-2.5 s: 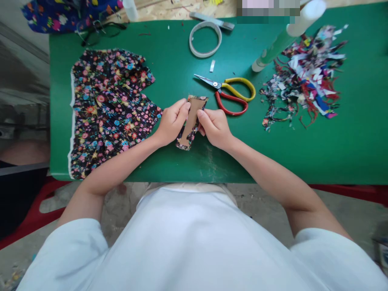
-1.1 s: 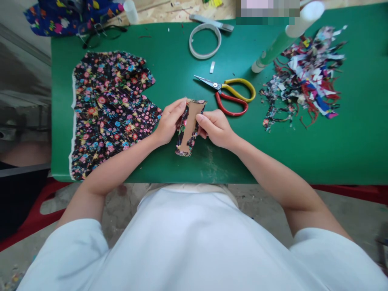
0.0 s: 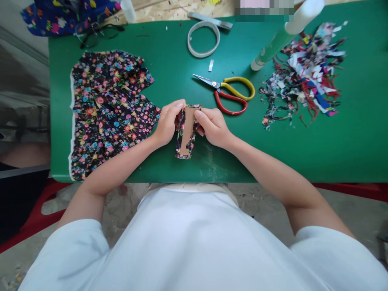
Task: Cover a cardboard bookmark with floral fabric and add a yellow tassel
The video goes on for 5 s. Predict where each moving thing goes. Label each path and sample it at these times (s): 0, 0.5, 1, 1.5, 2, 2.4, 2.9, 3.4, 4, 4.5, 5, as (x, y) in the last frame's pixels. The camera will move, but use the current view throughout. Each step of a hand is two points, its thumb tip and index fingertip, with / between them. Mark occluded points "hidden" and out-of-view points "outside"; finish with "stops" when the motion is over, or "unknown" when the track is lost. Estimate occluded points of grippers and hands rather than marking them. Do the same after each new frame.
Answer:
cardboard bookmark wrapped in floral fabric: (187, 131) (189, 130) (194, 123) (194, 121) (194, 119) (194, 117) (198, 114) (197, 115) (194, 114) (194, 118) (197, 110)
left hand: (182, 97)/(178, 117) (185, 99)/(179, 115) (191, 106)/(187, 119) (186, 102)/(183, 119) (192, 104)/(184, 118) (189, 102)/(186, 116) (194, 110)/(192, 121) (188, 105)/(193, 118) (190, 103)/(185, 117) stops
right hand: (195, 109)/(199, 128) (195, 109)/(200, 128) (204, 103)/(206, 120) (205, 101)/(207, 121) (207, 97)/(206, 118) (202, 105)/(208, 120) (205, 100)/(213, 115) (203, 102)/(211, 117) (195, 112)/(206, 125) (194, 114)/(208, 126) (196, 107)/(210, 121)

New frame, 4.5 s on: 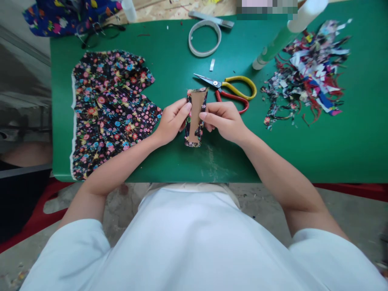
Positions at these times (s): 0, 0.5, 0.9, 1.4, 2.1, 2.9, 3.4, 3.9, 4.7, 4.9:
cardboard bookmark wrapped in floral fabric: (195, 118) (197, 110) (200, 106) (211, 92) (196, 95) (194, 118) (192, 116) (192, 113) stops
left hand: (191, 102)/(186, 117) (190, 102)/(185, 117) (197, 103)/(185, 119) (199, 108)/(186, 123) (192, 101)/(185, 118) (184, 95)/(187, 108) (189, 93)/(182, 109) (193, 95)/(184, 102) (187, 114)/(181, 108) (191, 120)/(183, 113)
right hand: (195, 114)/(208, 126) (197, 106)/(211, 121) (200, 104)/(211, 118) (216, 87)/(219, 108) (194, 112)/(207, 125) (194, 141)/(208, 142) (215, 108)/(222, 110) (218, 124)/(215, 128) (200, 125)/(200, 127) (202, 125)/(200, 124)

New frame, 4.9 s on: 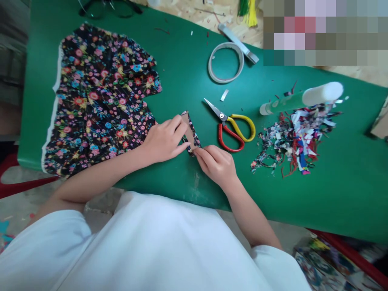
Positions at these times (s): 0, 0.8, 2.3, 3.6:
cardboard bookmark wrapped in floral fabric: (190, 133) (191, 138) stops
left hand: (187, 141)/(182, 131) (190, 148)/(199, 131) (188, 145)/(192, 136) (188, 145)/(191, 135)
right hand: (197, 150)/(195, 149) (204, 159)/(200, 156) (201, 154)/(196, 142) (201, 154)/(197, 144)

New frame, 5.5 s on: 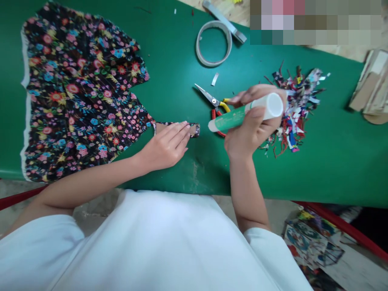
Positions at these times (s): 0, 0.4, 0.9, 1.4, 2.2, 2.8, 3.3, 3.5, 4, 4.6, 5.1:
green and white glue bottle: (244, 116) (215, 118) (210, 122) (219, 128) (217, 135) (214, 133) (209, 128) (212, 126) (217, 126) (206, 133) (208, 140)
right hand: (192, 119)/(200, 113) (249, 91)/(222, 107) (203, 99)/(187, 113) (239, 113)/(226, 122) (232, 130)/(222, 137) (219, 131)/(212, 134) (217, 121)/(210, 127) (222, 113)/(212, 122) (232, 112)/(223, 121) (202, 128)/(195, 130) (205, 142)/(201, 145)

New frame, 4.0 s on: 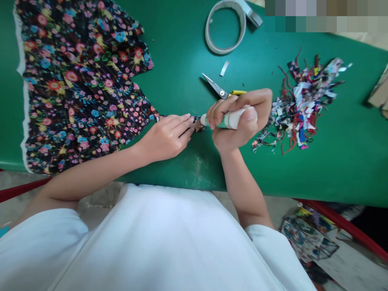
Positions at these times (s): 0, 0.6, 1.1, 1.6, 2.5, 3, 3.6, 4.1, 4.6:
cardboard bookmark wrapped in floral fabric: (183, 123) (185, 123) (187, 122) (188, 123) (187, 124) (184, 123) (186, 124) (192, 122) (192, 116)
green and white glue bottle: (227, 120) (214, 126) (217, 134) (234, 126) (279, 86) (294, 77) (311, 74) (296, 74) (308, 68)
left hand: (190, 135)/(194, 129) (188, 138)/(195, 128) (189, 135)/(195, 129) (187, 136)/(194, 128) (186, 131)/(189, 116) (183, 130)/(179, 116) (190, 129)/(184, 123) (199, 127)/(184, 116) (197, 115)/(180, 111)
right hand: (246, 104)/(234, 113) (211, 121)/(202, 124) (214, 136)/(208, 140) (254, 113)/(244, 124) (296, 66)/(307, 59) (282, 95)/(331, 58) (266, 70)/(261, 79) (260, 80)/(279, 80) (192, 113)/(203, 126)

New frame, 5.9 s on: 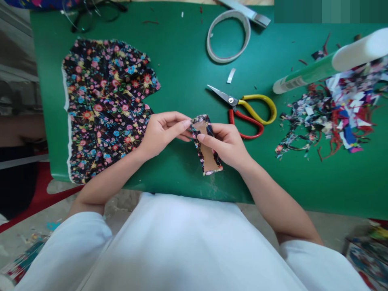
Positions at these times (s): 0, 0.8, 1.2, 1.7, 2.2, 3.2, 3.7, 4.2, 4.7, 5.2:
cardboard bookmark wrapped in floral fabric: (206, 145) (209, 147) (218, 150) (222, 155) (221, 155) (211, 159) (209, 152) (212, 153) (206, 153) (205, 155)
left hand: (196, 121)/(193, 124) (198, 128)/(192, 129) (194, 138)/(197, 131) (192, 144)/(191, 143) (193, 137)/(193, 128) (204, 135)/(183, 147) (196, 128)/(180, 144) (201, 134)/(183, 146) (195, 129)/(183, 145) (198, 135)/(179, 146)
right hand: (194, 136)/(193, 139) (196, 138)/(198, 141) (199, 138)/(208, 142) (200, 143)/(205, 147) (199, 144)/(211, 149) (189, 152)/(206, 155) (193, 149)/(201, 155) (197, 143)/(208, 154) (199, 138)/(216, 152) (197, 142)/(216, 154)

